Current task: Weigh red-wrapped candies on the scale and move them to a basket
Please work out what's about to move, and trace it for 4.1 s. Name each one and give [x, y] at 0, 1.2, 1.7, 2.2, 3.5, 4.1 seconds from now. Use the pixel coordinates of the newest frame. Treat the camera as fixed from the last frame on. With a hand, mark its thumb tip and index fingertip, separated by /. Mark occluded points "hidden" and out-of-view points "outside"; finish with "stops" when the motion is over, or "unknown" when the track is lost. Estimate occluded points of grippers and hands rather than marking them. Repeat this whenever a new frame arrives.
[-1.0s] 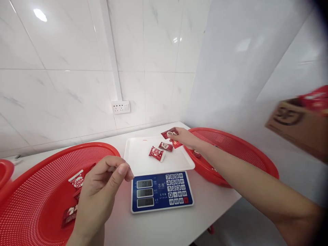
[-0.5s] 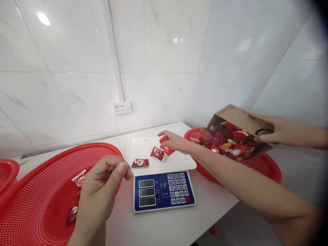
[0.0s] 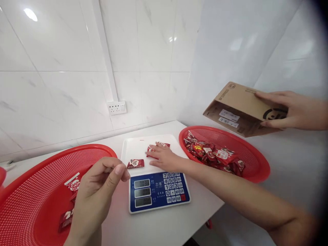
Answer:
large red and white candy packet: [224, 154] [224, 154] [221, 143] [220, 153] [155, 144] [155, 144]
right hand: [150, 162]/[145, 152] [204, 141]/[200, 133] [219, 152]/[214, 138] [215, 147]/[212, 140] [216, 163]/[212, 169] [178, 166]/[174, 163]

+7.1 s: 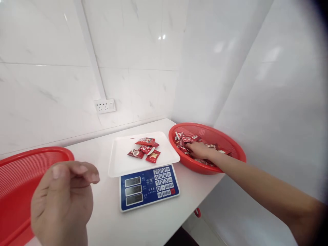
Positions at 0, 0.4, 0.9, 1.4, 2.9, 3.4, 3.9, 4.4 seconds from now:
red candy with white end: [147, 150] [147, 150] [147, 150] [147, 150] [144, 150] [174, 143] [176, 159] [164, 159]
red candy with gold lettering: hidden [173, 134] [163, 154] stops
right hand: [192, 152]/[186, 149] [176, 138]/[171, 130] [156, 145]/[154, 144] [178, 140]/[178, 140] [148, 154]/[147, 155] [180, 136]/[180, 138] [173, 145]/[176, 152] [163, 147]/[164, 151]

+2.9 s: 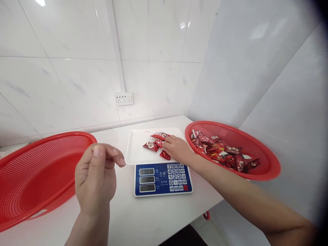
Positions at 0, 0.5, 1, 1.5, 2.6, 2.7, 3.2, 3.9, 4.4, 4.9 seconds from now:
red candy with white end: [160, 143] [194, 139] [194, 156] [181, 154] [212, 191] [213, 192] [212, 189] [212, 187] stops
dark red candy with white lettering: [151, 146] [151, 146] [151, 146] [151, 146] [151, 146] [151, 146] [155, 143] [104, 171] stops
large red and white candy packet: [160, 136] [160, 136] [160, 136] [160, 136] [160, 136] [160, 136] [160, 136] [165, 135] [138, 146] [96, 163]
left hand: [98, 149]/[116, 155] [97, 146]/[115, 154] [97, 146]/[116, 155] [94, 147]/[113, 155] [108, 176]/[100, 167] [123, 167]/[118, 160] [147, 145]/[151, 144] [158, 139]/[165, 133] [137, 141]/[142, 136] [162, 143]/[166, 142]
right hand: [164, 148]/[162, 149] [201, 132]/[201, 134] [191, 141]/[195, 148] [181, 142]/[181, 146] [201, 180]/[200, 183] [202, 179]/[201, 183] [204, 177]/[201, 178] [204, 175]/[200, 176] stops

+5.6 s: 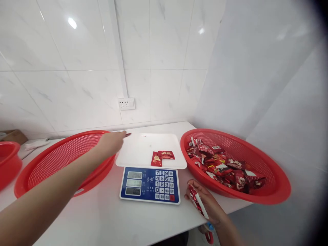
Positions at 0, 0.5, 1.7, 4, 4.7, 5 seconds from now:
red candy with white end: [197, 202] [197, 199] [199, 202] [150, 146] stops
small dark red candy: [127, 135] [101, 166] hidden hidden hidden hidden
left hand: [121, 139]/[124, 137] [169, 158]/[168, 154] unknown
right hand: [190, 186]/[189, 187] [191, 185]/[190, 186] [190, 188]/[188, 186] [217, 152]/[220, 143] [219, 152]/[213, 147] [204, 148]/[197, 144]

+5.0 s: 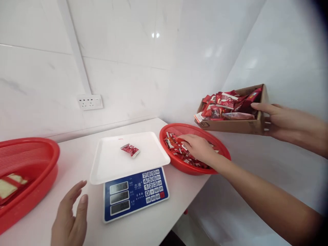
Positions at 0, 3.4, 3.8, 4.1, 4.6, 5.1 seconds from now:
small orange-red candy: hidden hidden hidden hidden [175, 132] [143, 139]
right hand: [183, 141]/[176, 138] [188, 156]/[184, 150] [187, 140]/[185, 139] [185, 154]/[175, 150] [171, 135]/[175, 137] [140, 144]/[142, 142]

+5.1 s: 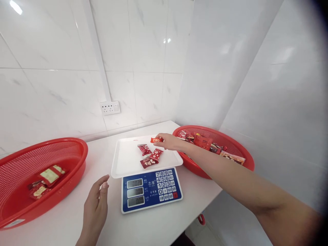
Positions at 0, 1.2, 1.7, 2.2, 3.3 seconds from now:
pale pink candy packet: [233, 158] [235, 148] hidden hidden [221, 154]
red and black candy: hidden hidden [220, 146] [200, 137] [128, 162]
right hand: [153, 144]/[156, 142] [232, 139]/[227, 140] [216, 148]/[217, 149] [199, 140]/[200, 141] [165, 153]/[160, 152]

